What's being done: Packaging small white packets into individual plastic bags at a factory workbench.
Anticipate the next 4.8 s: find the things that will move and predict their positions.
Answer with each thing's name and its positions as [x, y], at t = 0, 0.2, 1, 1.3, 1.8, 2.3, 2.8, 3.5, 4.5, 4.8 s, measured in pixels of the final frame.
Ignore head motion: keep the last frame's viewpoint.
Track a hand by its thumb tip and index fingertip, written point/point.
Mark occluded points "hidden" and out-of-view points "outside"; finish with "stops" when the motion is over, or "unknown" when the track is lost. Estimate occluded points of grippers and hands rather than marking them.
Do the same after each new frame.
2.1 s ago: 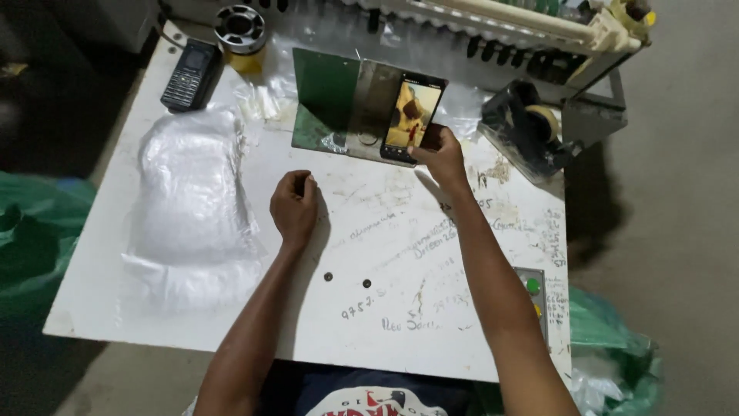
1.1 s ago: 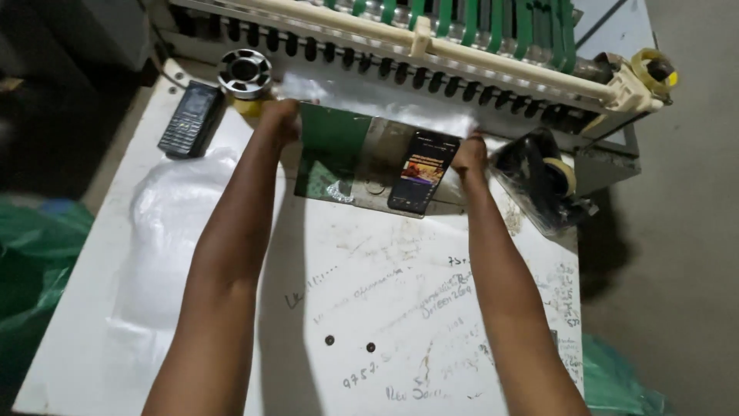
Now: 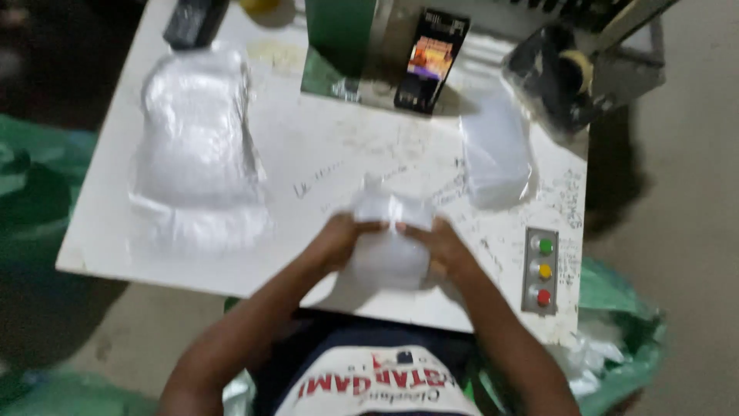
bundle of white plastic pouches: [393, 237] [419, 174] [374, 188] [376, 208] [413, 226] [512, 229] [419, 243] [418, 249] [410, 191] [409, 194]
clear plastic bag: hidden hidden hidden hidden [196, 250] [375, 231] [385, 214] [392, 236] [408, 181] [409, 194]
left hand: [382, 198]/[373, 211] [401, 203]/[393, 187] [340, 171]/[302, 154] [370, 197]/[363, 195] [190, 211]/[161, 209] [364, 203]/[372, 212] [361, 218]/[356, 213] [385, 230]/[372, 232] [424, 227]/[423, 219] [427, 245]/[434, 243]
right hand: [388, 223]/[400, 219] [427, 196]/[426, 174] [381, 213]/[379, 193] [375, 231]/[393, 201] [409, 236]/[429, 205] [505, 225]/[532, 241] [426, 253]/[416, 238] [406, 253]/[409, 234] [422, 218]/[422, 213] [424, 235]/[424, 246]

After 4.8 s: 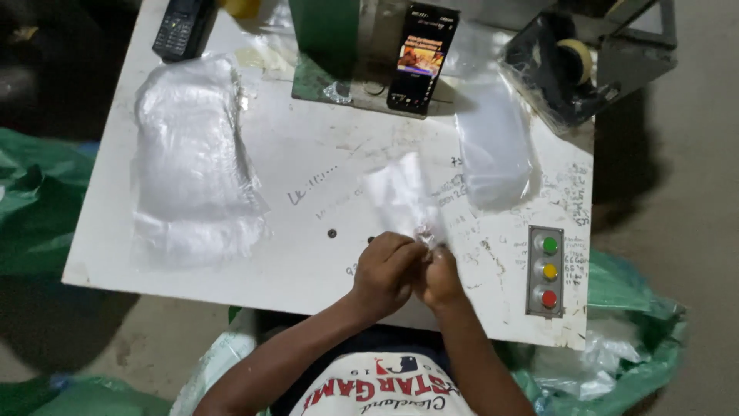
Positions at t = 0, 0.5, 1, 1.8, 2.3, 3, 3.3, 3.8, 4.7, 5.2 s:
bundle of white plastic pouches: [404, 199] [377, 225] [401, 222] [390, 282] [380, 302] [348, 201] [348, 194] [379, 209] [314, 133] [314, 133]
bundle of white plastic pouches: [494, 143] [494, 143] [494, 143] [494, 143] [494, 143] [494, 143] [494, 143] [494, 143] [481, 156] [432, 237]
clear plastic bag: [404, 199] [377, 225] [401, 222] [389, 276] [380, 300] [348, 201] [348, 194] [379, 209] [314, 133] [314, 133]
left hand: [421, 253]/[428, 250] [373, 235]/[370, 202] [352, 237]/[357, 198] [369, 253]/[370, 239] [374, 277]/[368, 273] [344, 209]/[340, 203] [344, 208]/[338, 202] [398, 228]/[397, 230] [331, 188]/[309, 165] [391, 219]/[408, 218]
right hand: [423, 239]/[422, 251] [397, 244]/[389, 216] [336, 204]/[340, 168] [407, 252]/[413, 237] [388, 267]/[393, 265] [612, 62]/[595, 87] [618, 101]/[617, 103] [404, 219]/[412, 230] [473, 148]/[499, 133] [441, 212]/[439, 196]

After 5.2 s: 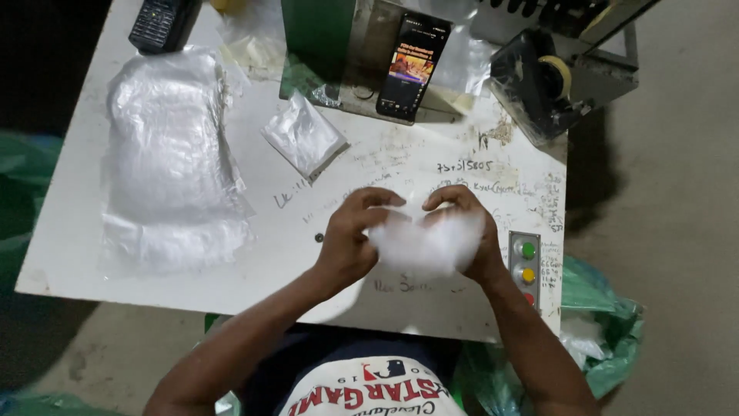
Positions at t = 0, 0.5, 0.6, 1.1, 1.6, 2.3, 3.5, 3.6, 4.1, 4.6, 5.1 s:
bundle of white plastic pouches: [425, 243] [379, 213] [376, 220] [365, 224] [403, 240] [506, 260] [420, 246] [432, 248] [400, 200] [347, 217] [410, 212]
clear plastic bag: hidden hidden hidden hidden [169, 252] [410, 242] [407, 229] [419, 229] [395, 197] [346, 217] [410, 212]
left hand: [384, 224]/[402, 224] [362, 215]/[343, 208] [366, 216]/[353, 203] [361, 224]/[355, 215] [165, 231]/[137, 231] [366, 217]/[390, 233] [385, 234]/[398, 218] [407, 241]/[422, 234] [428, 245]/[428, 239] [388, 248]/[395, 220] [369, 218]/[370, 183]
right hand: [433, 218]/[430, 202] [388, 269]/[426, 196] [380, 278]/[385, 216] [375, 252]/[388, 217] [410, 239]/[422, 217] [492, 269]/[504, 252] [416, 263]/[414, 244] [429, 243]/[425, 235] [420, 219]/[419, 216] [398, 231]/[382, 230] [334, 195]/[344, 155]

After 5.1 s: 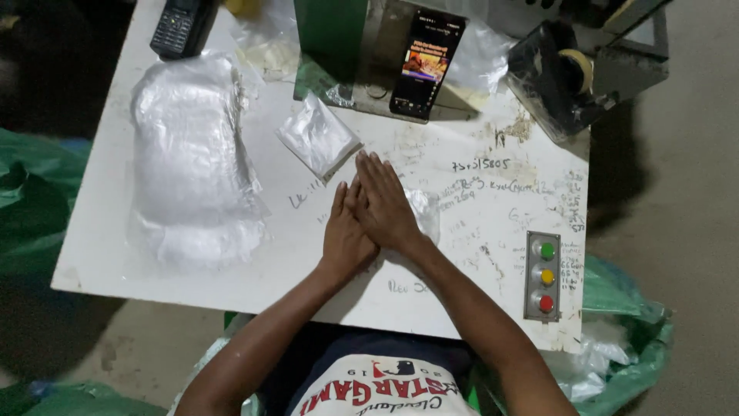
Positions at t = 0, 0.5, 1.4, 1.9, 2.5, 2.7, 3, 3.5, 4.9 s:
bundle of white plastic pouches: [423, 214] [385, 220] [394, 313] [389, 311] [369, 216] [377, 210] [384, 219] [385, 220] hidden
clear plastic bag: [423, 214] [385, 220] [394, 310] [389, 308] [369, 216] [377, 210] [384, 219] [385, 220] hidden
left hand: [382, 220]/[383, 184] [426, 245]/[424, 244] [385, 284]/[382, 275] [386, 295]/[372, 299] [369, 240]/[366, 229] [380, 235]/[377, 226] [391, 245]/[399, 238] [402, 242]/[400, 246] [406, 256]/[406, 256]
right hand: [346, 197]/[356, 157] [474, 225]/[477, 179] [407, 274]/[406, 275] [416, 294]/[411, 297] [610, 76]/[605, 82] [623, 112]/[614, 117] [595, 147]/[596, 148] [409, 228]/[418, 245] [553, 360]/[566, 370]

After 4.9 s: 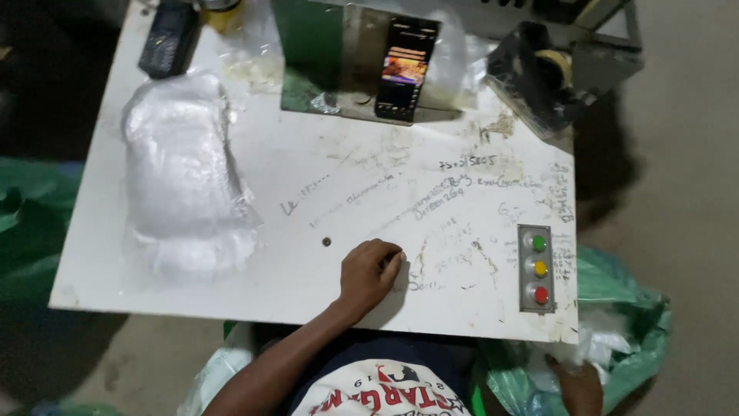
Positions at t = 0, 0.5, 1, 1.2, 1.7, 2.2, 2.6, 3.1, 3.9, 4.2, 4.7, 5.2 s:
bundle of white plastic pouches: hidden hidden hidden hidden [259, 26] [259, 26] [248, 7] [346, 218] [368, 240] [361, 223] [353, 203] [378, 226]
bundle of white plastic pouches: hidden hidden hidden hidden [452, 65] [452, 65] [468, 61] [469, 159] stops
left hand: [399, 257]/[399, 257] [399, 259]/[397, 261] [401, 257]/[398, 259] [400, 258]/[397, 261] [283, 144]/[284, 140] outside/[266, 8] [263, 29]/[243, 16] [330, 210]/[329, 187] [356, 243]/[356, 233] [354, 227]/[341, 208] [322, 215]/[289, 202] [371, 237]/[355, 219]
right hand: [554, 354]/[568, 363] [446, 154]/[446, 147] [470, 125]/[474, 130] [541, 117]/[598, 129] [520, 85]/[553, 89] [460, 23]/[466, 51] [452, 69]/[471, 57] [392, 252]/[398, 190] [386, 253]/[383, 235] [373, 276]/[394, 205] [361, 233]/[357, 212] [384, 258]/[382, 239]

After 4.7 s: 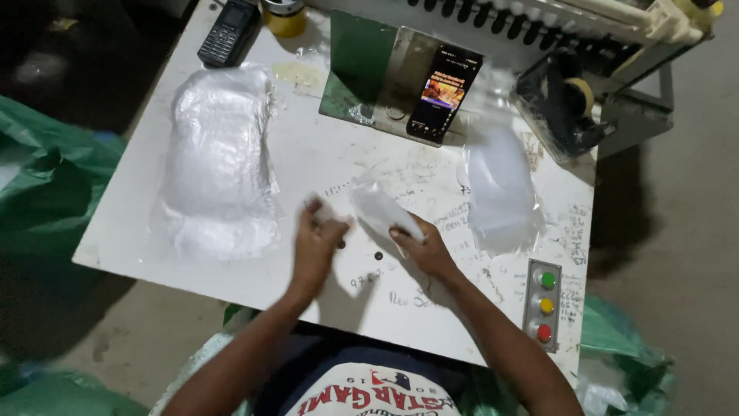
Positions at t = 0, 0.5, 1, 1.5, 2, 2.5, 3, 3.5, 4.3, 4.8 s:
bundle of white plastic pouches: [383, 210] [403, 236] [428, 264] [529, 280] [436, 263] [471, 256] [438, 257] [440, 239] [369, 221] [385, 247]
clear plastic bag: hidden hidden [200, 240] [419, 258] [393, 234] [396, 241] [418, 245] [443, 226] [369, 221] [384, 246]
left hand: [360, 216]/[326, 199] [399, 245]/[384, 225] [189, 215]/[184, 219] [375, 219]/[400, 234] [365, 230]/[370, 228] [369, 236]/[371, 238] [405, 251]/[410, 238] [433, 245]/[435, 241] [388, 259]/[395, 239] [378, 231]/[381, 208]
right hand: [388, 241]/[386, 220] [405, 269]/[405, 250] [433, 269]/[436, 259] [505, 290]/[525, 269] [458, 283]/[429, 258] [463, 269]/[476, 250] [438, 265]/[438, 254] [445, 252]/[451, 242] [398, 224]/[387, 235] [397, 184]/[399, 159]

